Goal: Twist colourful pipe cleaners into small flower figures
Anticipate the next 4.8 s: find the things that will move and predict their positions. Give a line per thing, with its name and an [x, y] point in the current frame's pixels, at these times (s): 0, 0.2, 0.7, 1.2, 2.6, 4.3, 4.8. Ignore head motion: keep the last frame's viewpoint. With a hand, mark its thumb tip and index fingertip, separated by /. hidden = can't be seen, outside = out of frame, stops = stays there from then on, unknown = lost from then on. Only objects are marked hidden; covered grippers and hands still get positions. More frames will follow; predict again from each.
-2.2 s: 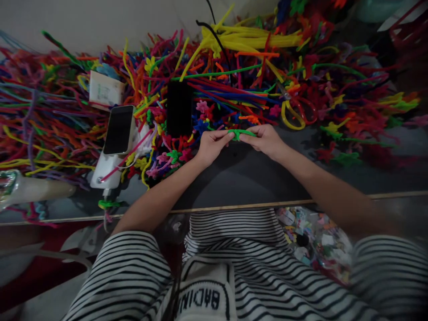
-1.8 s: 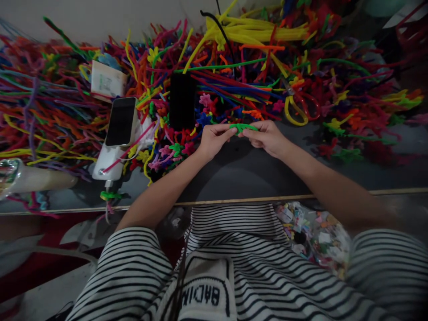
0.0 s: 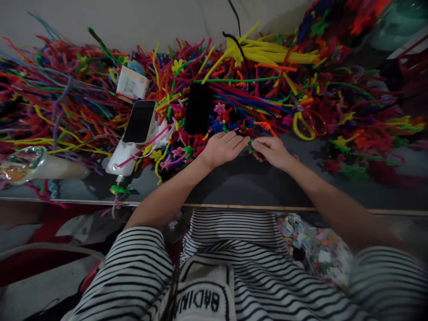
green pipe cleaner flower: [251, 144] [252, 144] [253, 147] [251, 145] [255, 139] [255, 137] [257, 135]
smartphone in a light case: [139, 121] [139, 121] [139, 121] [139, 121] [144, 112] [198, 128] [201, 120]
left hand: [245, 143]/[250, 140] [247, 143]/[251, 142] [247, 145]/[247, 145] [252, 142]/[251, 142] [160, 111]/[132, 113] [177, 90]/[185, 108] unknown
right hand: [250, 142]/[253, 154] [249, 141]/[255, 154] [249, 141]/[256, 153] [251, 140]/[255, 153] [256, 134]/[256, 146] [256, 134]/[255, 144] [257, 131]/[258, 143]

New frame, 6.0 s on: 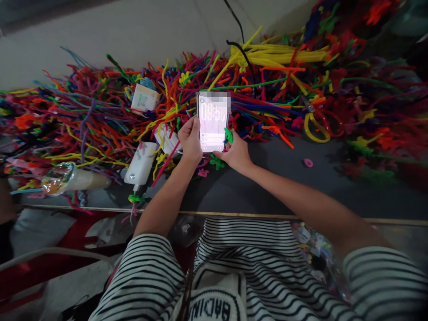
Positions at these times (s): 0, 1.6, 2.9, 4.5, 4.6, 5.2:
green pipe cleaner flower: [229, 136] [232, 133] [233, 130] [242, 125] [242, 124] [264, 127]
smartphone in a light case: [213, 122] [214, 124] [215, 123] [215, 127] [216, 128] [177, 131]
right hand: [213, 153]/[220, 133] [224, 132]/[229, 146] [228, 128]/[226, 143] [226, 120]/[241, 136] [224, 123]/[241, 136] [266, 120]/[271, 128]

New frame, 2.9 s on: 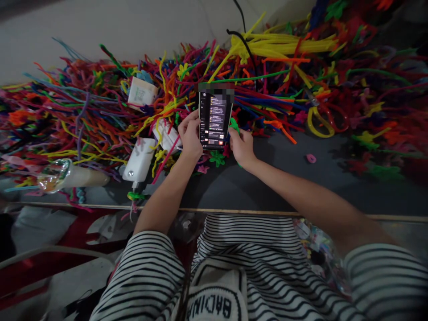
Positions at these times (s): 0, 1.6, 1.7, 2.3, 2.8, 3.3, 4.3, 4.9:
green pipe cleaner flower: [234, 125] [243, 119] [244, 118] [267, 121] [257, 131] [253, 139] [259, 140] [259, 138]
smartphone in a light case: [215, 118] [216, 121] [217, 122] [176, 126] [148, 129] stops
right hand: [229, 123]/[226, 138] [227, 114]/[243, 131] [225, 117]/[242, 131] [268, 114]/[274, 123] [262, 131]/[261, 137] [260, 137]/[256, 141] [263, 140]/[260, 145] [260, 141]/[257, 144]

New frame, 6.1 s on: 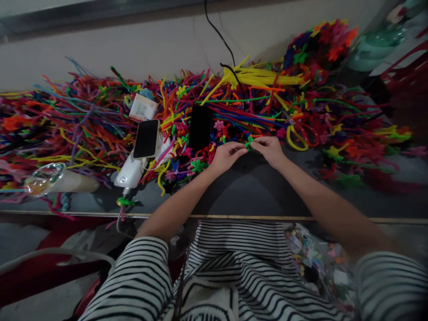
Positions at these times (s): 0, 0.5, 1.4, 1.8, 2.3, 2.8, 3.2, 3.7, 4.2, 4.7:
green pipe cleaner flower: [249, 143] [248, 144] [249, 145] [249, 141] [251, 147] [247, 144] [247, 156] [249, 164] [250, 152] [253, 162]
left hand: [247, 149]/[247, 149] [248, 147]/[246, 150] [251, 145]/[247, 153] [250, 144]/[248, 149] [252, 147]/[247, 154] [249, 144]/[246, 153] [240, 152]/[247, 149] [244, 157]/[246, 157] [245, 148]/[244, 152] [243, 161]/[248, 160]
right hand: [248, 143]/[250, 146] [249, 144]/[249, 147] [250, 143]/[250, 148] [249, 143]/[249, 147] [247, 146]/[246, 149] [247, 146]/[247, 151] [245, 158]/[248, 160] [247, 163]/[250, 165] [248, 152]/[246, 153] [249, 162]/[249, 165]

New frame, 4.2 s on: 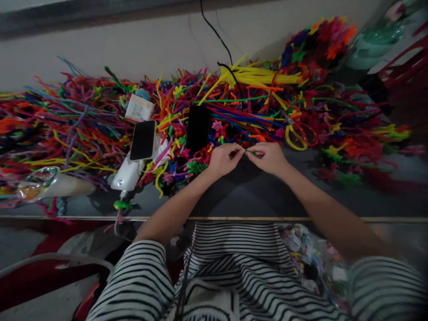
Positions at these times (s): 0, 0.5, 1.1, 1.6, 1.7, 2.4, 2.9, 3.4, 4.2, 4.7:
green pipe cleaner flower: [249, 152] [252, 162] [251, 155] [245, 154] [245, 155] [244, 146] [243, 149] [248, 157] [247, 152] [246, 151]
left hand: [243, 149]/[242, 153] [242, 161]/[247, 160] [243, 152]/[240, 155] [246, 149]/[242, 155] [246, 148]/[242, 154] [247, 145]/[242, 149] [242, 148]/[238, 151] [249, 158]/[249, 155] [248, 155]/[244, 151] [248, 153]/[245, 147]
right hand: [246, 153]/[244, 154] [247, 163]/[248, 166] [247, 156]/[244, 158] [243, 157]/[243, 159] [242, 155]/[243, 157] [244, 149]/[243, 153] [250, 148]/[244, 147] [256, 142]/[250, 140] [246, 149]/[243, 150] [250, 154]/[243, 154]

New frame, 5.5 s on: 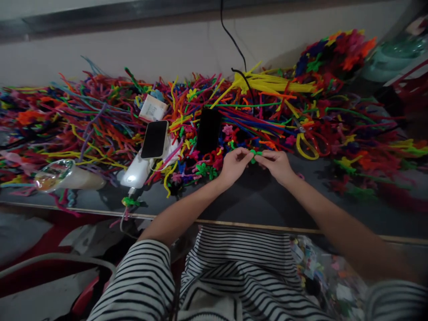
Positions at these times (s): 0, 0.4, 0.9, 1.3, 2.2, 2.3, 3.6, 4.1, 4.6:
green pipe cleaner flower: [254, 156] [260, 164] [261, 168] [261, 166] [261, 164] [261, 165] [260, 159] [257, 157] [258, 156]
left hand: [257, 154]/[252, 158] [250, 159]/[259, 157] [251, 167]/[258, 166] [251, 167]/[261, 166] [254, 165]/[260, 164] [254, 166]/[259, 166] [261, 156]/[255, 162] [257, 151]/[256, 152] [260, 154]/[255, 157]
right hand: [254, 158]/[259, 165] [256, 164]/[257, 165] [258, 168]/[258, 170] [257, 167]/[259, 168] [257, 167]/[261, 168] [258, 168]/[261, 167] [255, 162]/[262, 163] [255, 159]/[260, 162] [261, 157]/[260, 160]

